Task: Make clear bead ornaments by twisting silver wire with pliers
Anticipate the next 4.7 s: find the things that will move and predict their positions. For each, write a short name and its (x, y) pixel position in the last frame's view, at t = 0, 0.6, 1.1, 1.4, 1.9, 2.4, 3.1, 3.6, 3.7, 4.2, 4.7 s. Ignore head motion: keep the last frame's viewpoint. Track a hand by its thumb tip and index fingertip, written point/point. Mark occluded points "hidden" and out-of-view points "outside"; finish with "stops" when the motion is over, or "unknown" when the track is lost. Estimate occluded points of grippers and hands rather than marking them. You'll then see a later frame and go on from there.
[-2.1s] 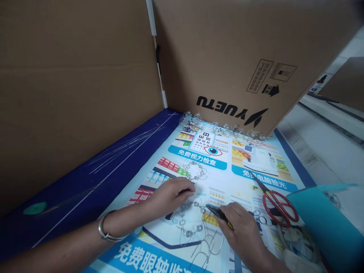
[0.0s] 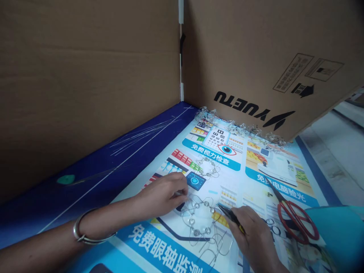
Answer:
black and yellow pliers: (233, 218) (224, 217) (233, 213) (236, 215) (239, 216) (240, 216) (248, 222) (248, 219) (247, 218) (242, 220) (236, 223)
clear bead and silver wire ring: (198, 217) (199, 220) (207, 224) (208, 226) (208, 226) (209, 224) (213, 226) (212, 223) (212, 224) (210, 224) (207, 225)
left hand: (188, 195)/(186, 198) (195, 199)/(191, 204) (205, 203)/(202, 208) (206, 203)/(204, 209) (211, 201)/(205, 209) (214, 213)/(207, 208) (218, 217)/(211, 209) (223, 214)/(215, 210) (222, 213)/(215, 211) (223, 212)/(216, 214) (222, 206)/(214, 215)
right hand: (229, 220)/(230, 214) (221, 219)/(220, 217) (227, 213)/(228, 213) (231, 215)/(232, 219) (231, 216)/(237, 225) (232, 216)/(238, 226) (238, 220)/(245, 233) (238, 218)/(247, 233) (238, 216)/(247, 231) (236, 218)/(240, 227) (238, 225)/(235, 225)

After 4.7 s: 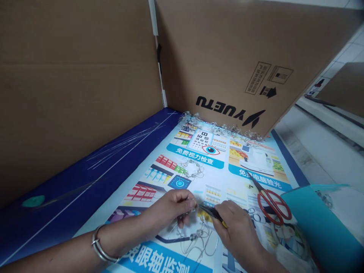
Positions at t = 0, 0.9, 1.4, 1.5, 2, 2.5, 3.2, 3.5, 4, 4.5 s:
black and yellow pliers: (217, 215) (214, 216) (214, 218) stops
clear bead and silver wire ring: (191, 222) (189, 224) (189, 227) stops
left hand: (200, 201)/(194, 210) (199, 204)/(197, 207) (200, 205)/(197, 204) (198, 204)/(197, 203) (198, 206)/(197, 203) (197, 208)/(196, 206) (195, 218)/(192, 208) (195, 216)/(192, 208) (198, 217)/(194, 210) (198, 215)/(192, 209)
right hand: (218, 217)/(215, 217) (216, 218)/(215, 220) (216, 220)/(214, 221) (216, 220)/(214, 222) (216, 223)/(215, 225) (213, 226)/(215, 231) (213, 223)/(212, 224) (214, 222)/(212, 225) (217, 226)/(216, 228) (214, 223)/(214, 225)

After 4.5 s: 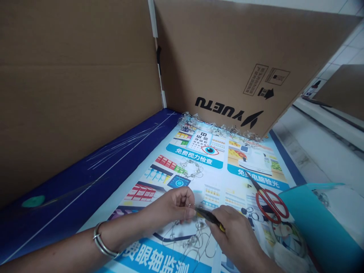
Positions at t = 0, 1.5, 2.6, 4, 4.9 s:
black and yellow pliers: (213, 219) (212, 219) (212, 220) (210, 221) (209, 229)
left hand: (197, 213)/(192, 208) (195, 207)/(193, 208) (195, 208)/(192, 207) (195, 204)/(189, 208) (193, 200)/(188, 204)
right hand: (213, 221)/(213, 224) (214, 221)/(213, 223) (212, 223)/(211, 223) (215, 221)/(209, 217) (216, 230)/(211, 227)

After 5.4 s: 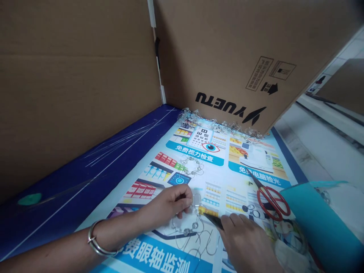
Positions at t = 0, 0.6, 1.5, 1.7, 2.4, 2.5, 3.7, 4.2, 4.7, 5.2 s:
black and yellow pliers: (220, 223) (222, 222) (220, 220) (216, 220) (209, 218) (209, 218) (211, 219) (211, 222) stops
clear bead and silver wire ring: (185, 220) (187, 221) (186, 220) (186, 224) (186, 225) (186, 226) (188, 227) (188, 230) stops
left hand: (194, 200)/(190, 204) (194, 202)/(192, 206) (195, 202)/(192, 206) (196, 206)/(192, 212) (193, 206)/(193, 213) (193, 204)/(192, 213) (195, 208)/(194, 216) (196, 211)/(193, 220) (195, 213)/(193, 220) (196, 216)/(195, 223)
right hand: (227, 229)/(224, 228) (225, 227)/(225, 227) (224, 224)/(222, 220) (221, 223)/(218, 222) (218, 219)/(214, 221) (217, 220)/(214, 221) (218, 223)/(215, 223) (214, 225)/(214, 226) (215, 225)/(214, 226) (212, 227)/(212, 228)

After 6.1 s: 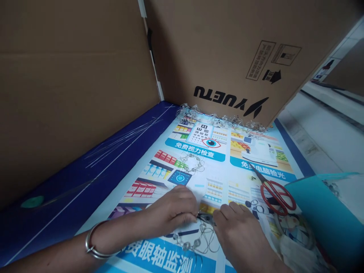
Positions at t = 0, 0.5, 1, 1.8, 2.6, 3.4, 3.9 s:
left hand: (197, 218)/(195, 222) (196, 209)/(195, 214) (195, 208)/(192, 214) (192, 211)/(193, 217) (189, 212)/(191, 216) (191, 216)/(189, 225) (190, 223)/(189, 233)
right hand: (219, 224)/(218, 226) (218, 222)/(217, 224) (216, 221)/(216, 222) (216, 224)/(216, 226) (220, 228)/(218, 230) (222, 230)/(218, 231) (222, 232)/(218, 232)

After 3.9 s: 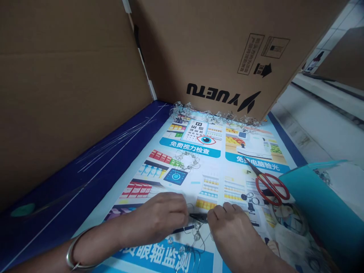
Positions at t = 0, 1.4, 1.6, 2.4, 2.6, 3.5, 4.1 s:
black and yellow pliers: (207, 218) (206, 220) (205, 220) (211, 218) (215, 226) (219, 223) (212, 210)
clear bead and silver wire ring: (184, 232) (185, 234) (184, 235) (178, 231) (178, 231) (179, 226) (176, 225)
left hand: (185, 218)/(184, 228) (187, 218)/(186, 223) (186, 220)/(184, 225) (184, 217)/(183, 223) (183, 215)/(184, 220) (184, 204)/(183, 207) (183, 201)/(183, 205)
right hand: (218, 225)/(214, 225) (218, 222)/(213, 225) (216, 223)/(213, 228) (215, 222)/(215, 223) (217, 229)/(218, 229) (226, 226)/(225, 227) (217, 214)/(215, 214)

